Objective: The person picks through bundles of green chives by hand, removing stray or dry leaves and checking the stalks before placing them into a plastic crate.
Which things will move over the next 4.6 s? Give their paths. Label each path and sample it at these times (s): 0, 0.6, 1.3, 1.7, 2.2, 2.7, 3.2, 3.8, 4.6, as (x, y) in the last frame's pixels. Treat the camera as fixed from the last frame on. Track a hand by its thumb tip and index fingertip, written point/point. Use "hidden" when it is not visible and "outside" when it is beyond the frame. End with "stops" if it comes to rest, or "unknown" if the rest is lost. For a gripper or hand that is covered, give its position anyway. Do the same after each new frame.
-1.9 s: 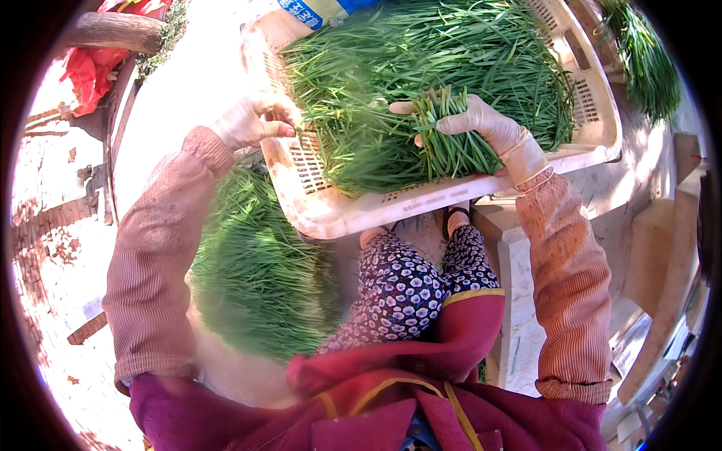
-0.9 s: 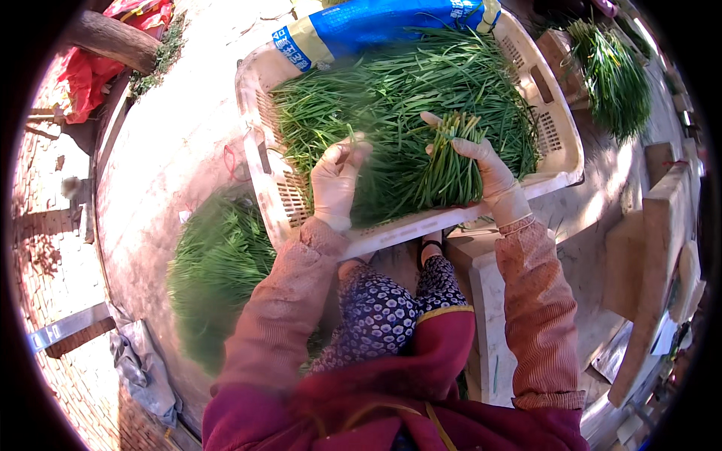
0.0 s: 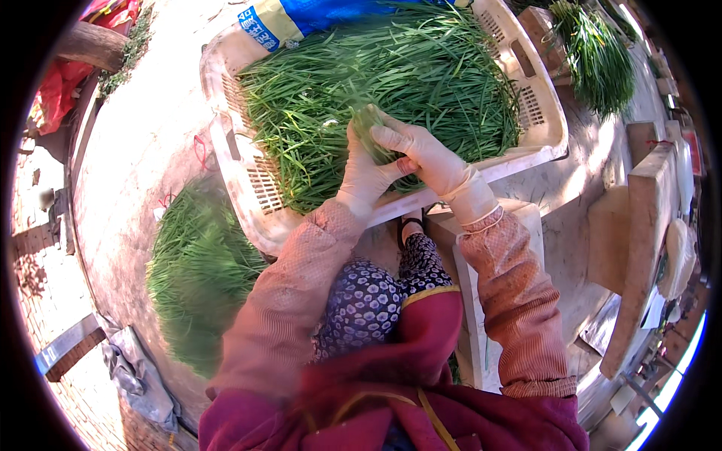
bunch of green chives: (376, 135) (353, 177) (509, 382) (582, 379) (565, 322) (512, 288) (480, 302) (468, 279) (470, 256)
left hand: (412, 159)/(369, 113) (326, 170)/(276, 123) (456, 401)/(481, 418) (551, 425)/(602, 334) (529, 352)/(562, 298) (533, 273)/(532, 256) (504, 282)/(507, 272) (471, 252)/(479, 245) (448, 239)/(460, 227)
right hand: (379, 122)/(362, 120) (547, 292)/(486, 253) (532, 361)/(526, 347) (583, 377)/(582, 364) (558, 335)/(562, 318) (536, 410)/(545, 402) (499, 387)/(521, 384) (498, 407)/(499, 398) (464, 446)/(455, 439)

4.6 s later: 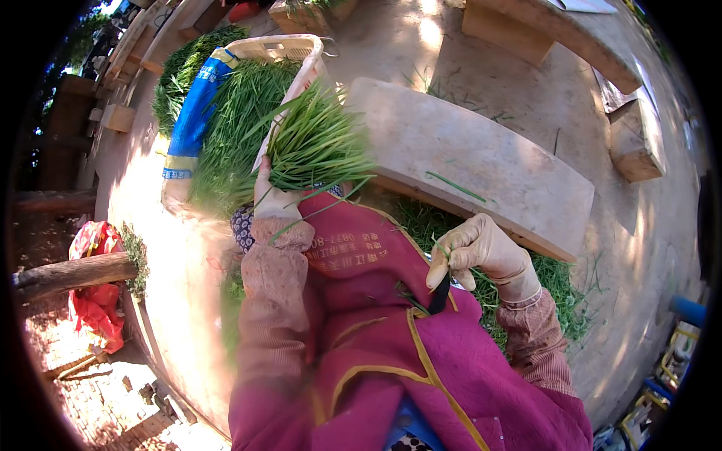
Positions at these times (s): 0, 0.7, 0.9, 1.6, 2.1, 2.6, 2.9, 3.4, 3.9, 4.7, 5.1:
bunch of green chives: (307, 147) (305, 143) (302, 151) (306, 179) (312, 187) (308, 189) (294, 196) (302, 204) (294, 204) stops
left hand: (263, 153)/(280, 143) (269, 147)/(284, 129) (269, 143)/(290, 131) (268, 127)/(274, 115) (273, 119)/(287, 111) (272, 125)/(282, 119) (252, 135)/(257, 133) (260, 146)/(265, 140) (240, 153)/(245, 145) (240, 156)/(244, 147) (243, 161)/(249, 149)
right hand: (438, 263)/(429, 265) (410, 251)/(391, 238) (433, 230)/(420, 208) (375, 205)/(375, 190) (446, 262)/(438, 264) (407, 242)/(398, 218) (445, 264)/(437, 251) (383, 241)/(372, 233) (406, 221)/(392, 208) (379, 229)/(358, 201) (363, 230)/(365, 225)

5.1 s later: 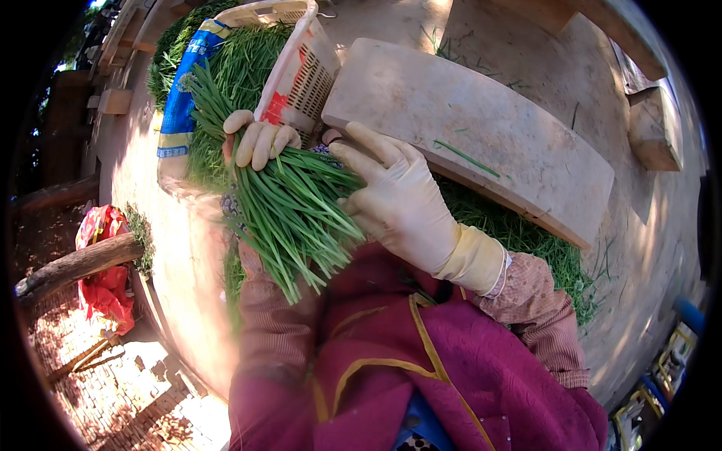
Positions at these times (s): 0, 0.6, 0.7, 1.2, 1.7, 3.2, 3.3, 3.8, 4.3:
bunch of green chives: (278, 189) (256, 183) (258, 185) (258, 191) (251, 211) (273, 213) (273, 215) (277, 212) (259, 199)
left hand: (220, 141)/(223, 129) (182, 150)/(179, 141) (182, 150)/(179, 143) (191, 160)/(188, 155) (186, 187)/(182, 177) (211, 169)/(208, 172) (214, 169)/(210, 171) (220, 175)/(216, 169) (218, 183)/(214, 157)
right hand: (357, 215)/(358, 209) (354, 236)/(341, 242) (342, 231)/(333, 244) (326, 231)/(316, 240) (433, 217)/(427, 189) (348, 224)/(344, 219) (345, 227)/(343, 221) (354, 219)/(343, 224) (362, 207)/(349, 190)

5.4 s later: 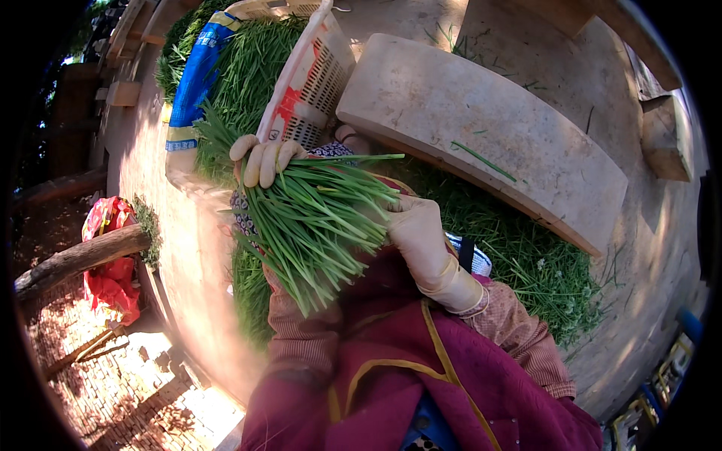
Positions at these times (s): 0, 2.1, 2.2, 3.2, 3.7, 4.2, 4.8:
bunch of green chives: (300, 205) (289, 214) (288, 214) (301, 221) stops
left hand: (231, 161)/(230, 155) (236, 169)/(234, 157) (234, 171)/(231, 159) (242, 176)/(237, 163) (240, 182)/(233, 169) (235, 196)/(226, 177) (244, 189)/(236, 176)
right hand: (362, 207)/(359, 204) (366, 246)/(344, 192) (367, 245)/(345, 199) (418, 241)/(401, 228) (402, 240)/(389, 224) (383, 235)/(375, 206) (384, 214)/(379, 205)

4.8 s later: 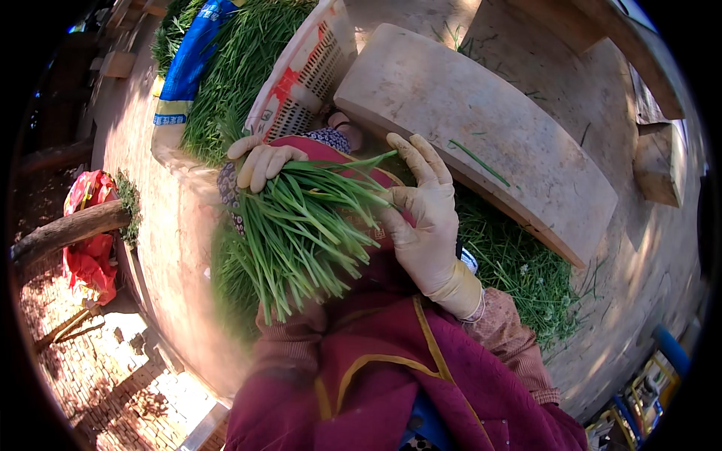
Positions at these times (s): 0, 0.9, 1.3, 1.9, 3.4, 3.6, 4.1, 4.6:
bunch of green chives: (291, 209) (289, 236) (295, 227) (323, 201) (317, 198) (313, 196) (312, 194) (287, 201)
left hand: (234, 167)/(228, 152) (225, 180)/(220, 173) (234, 179)/(229, 162) (289, 146)/(298, 130) (268, 140)/(276, 128) (265, 138)/(266, 135) (260, 150)/(263, 148) (236, 161)/(238, 150)
right hand: (381, 206)/(378, 196) (445, 185)/(434, 174) (386, 224)/(372, 208) (425, 230)/(410, 185) (392, 255)/(381, 247) (395, 243)/(383, 231) (367, 236)/(371, 212) (449, 275)/(444, 271)

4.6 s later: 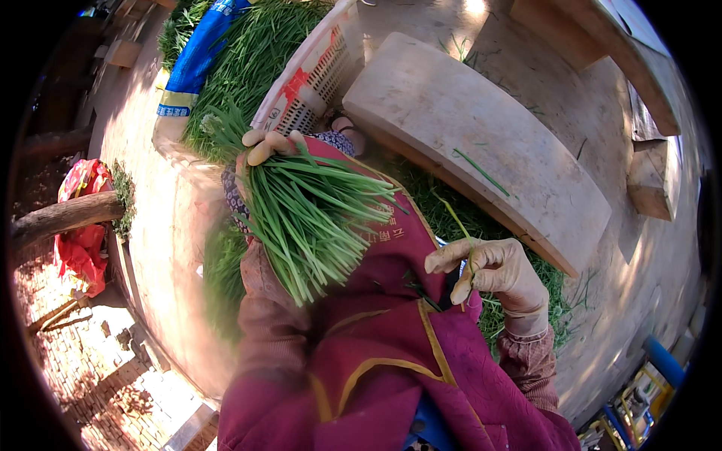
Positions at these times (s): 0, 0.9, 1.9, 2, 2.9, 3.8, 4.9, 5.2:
bunch of green chives: (296, 197) (290, 189) (295, 191) (295, 192) (273, 171) (288, 170) (288, 172) (290, 175)
left hand: (246, 153)/(250, 141) (236, 149)/(228, 152) (242, 145)/(239, 139) (246, 144)/(249, 134) (233, 141)/(225, 132) (237, 140)/(230, 134) (223, 142)/(223, 142) (221, 143)/(223, 140)
right hand: (457, 274)/(451, 271) (422, 228)/(415, 209) (357, 211)/(347, 201) (355, 210)/(347, 201) (452, 223)/(439, 223) (365, 209)/(350, 221) (342, 203)/(341, 190) (352, 207)/(347, 206)

